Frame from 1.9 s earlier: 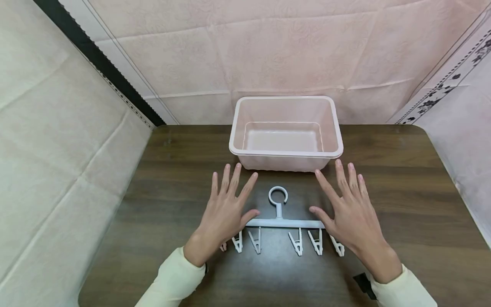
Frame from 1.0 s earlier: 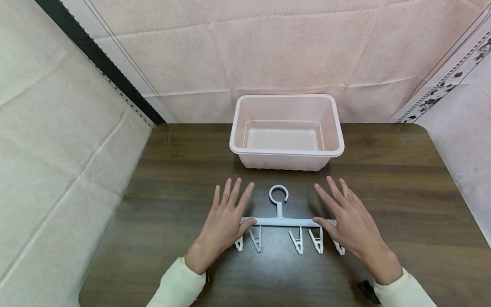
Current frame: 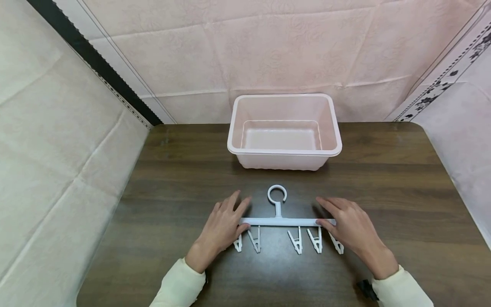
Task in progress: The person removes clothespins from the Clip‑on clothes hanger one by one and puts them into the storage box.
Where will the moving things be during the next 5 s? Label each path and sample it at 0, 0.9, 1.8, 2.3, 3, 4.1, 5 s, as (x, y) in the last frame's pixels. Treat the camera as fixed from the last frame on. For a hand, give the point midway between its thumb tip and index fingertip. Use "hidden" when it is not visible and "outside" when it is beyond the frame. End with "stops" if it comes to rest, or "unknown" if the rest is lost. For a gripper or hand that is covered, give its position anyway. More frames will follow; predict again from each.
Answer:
light blue clip hanger: (278, 222) (278, 222) (279, 222) (279, 221) (279, 217) (283, 203) (285, 191)
white plastic clothespin: (316, 241) (316, 241) (316, 241) (317, 241) (319, 238) (329, 226) (334, 214)
left hand: (249, 212) (246, 219) (241, 222) (240, 223) (241, 218) (242, 205) (244, 194)
right hand: (315, 210) (315, 217) (316, 223) (317, 221) (317, 217) (327, 204) (333, 190)

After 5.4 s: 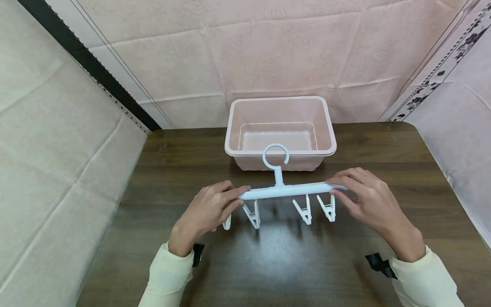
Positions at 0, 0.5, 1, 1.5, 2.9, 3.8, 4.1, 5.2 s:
light blue clip hanger: (280, 190) (278, 189) (273, 185) (270, 183) (272, 183) stops
white plastic clothespin: hidden hidden (349, 200) (346, 194) (357, 191) (363, 190) (367, 190) (367, 192)
white plastic clothespin: (328, 210) (328, 208) (321, 202) (321, 199) (323, 198) (327, 199) (329, 200) (326, 203)
left hand: (244, 195) (243, 194) (238, 192) (236, 191) (237, 190) stops

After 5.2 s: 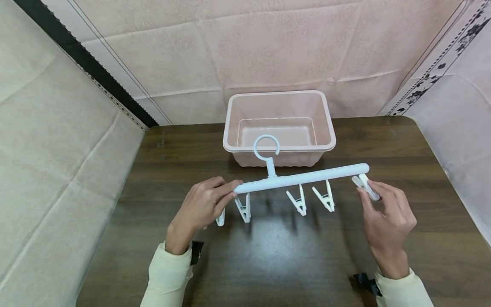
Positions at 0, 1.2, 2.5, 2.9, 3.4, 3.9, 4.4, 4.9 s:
light blue clip hanger: (273, 182) (269, 181) (266, 185) (266, 188) stops
white plastic clothespin: (367, 188) (359, 172) (327, 126) (317, 129) (313, 132) hidden hidden hidden
white plastic clothespin: (326, 200) (319, 196) (313, 200) (310, 203) stops
right hand: (366, 184) (358, 170) (323, 125) (314, 128) (310, 130) stops

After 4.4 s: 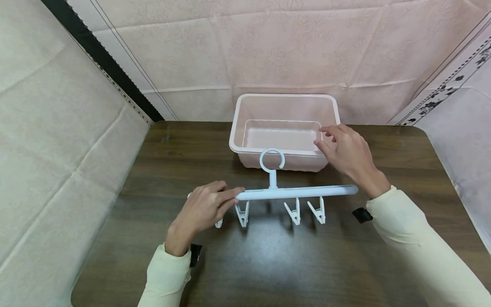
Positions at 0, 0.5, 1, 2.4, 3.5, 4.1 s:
light blue clip hanger: (273, 194) (272, 193) (276, 193) (276, 191) (275, 186) (274, 183)
white plastic clothespin: (318, 212) (319, 212) (322, 213) (323, 210) (324, 206) (323, 201)
right hand: (317, 137) (319, 138) (327, 144) (335, 171) (333, 184) (330, 193)

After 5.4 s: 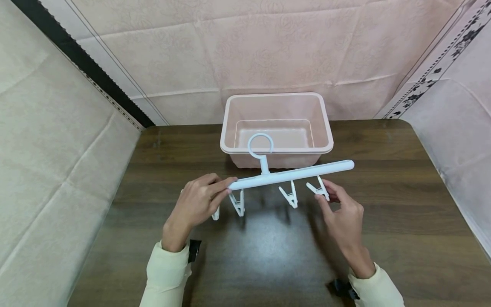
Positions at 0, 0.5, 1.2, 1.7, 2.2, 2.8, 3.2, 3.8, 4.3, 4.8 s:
white plastic clothespin: (321, 190) (324, 190) (326, 191) (328, 192) (328, 191) (330, 189) (329, 192) (329, 191) (330, 179) (327, 163)
right hand: (318, 188) (321, 188) (324, 189) (325, 190) (327, 187) (330, 189) (330, 194) (330, 193) (330, 182) (327, 163)

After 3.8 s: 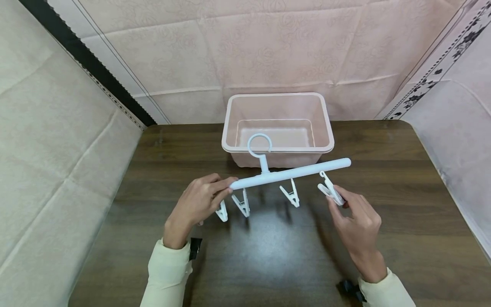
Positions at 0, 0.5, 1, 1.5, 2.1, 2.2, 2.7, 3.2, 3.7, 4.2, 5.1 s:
white plastic clothespin: (331, 190) (332, 178) (329, 161) (328, 152) (325, 140) (324, 140) (321, 132) (316, 131) (311, 142) (293, 146) (293, 146)
right hand: (332, 192) (332, 181) (330, 162) (329, 153) (325, 143) (324, 141) (322, 132) (318, 131) (315, 132) (314, 134) (315, 145)

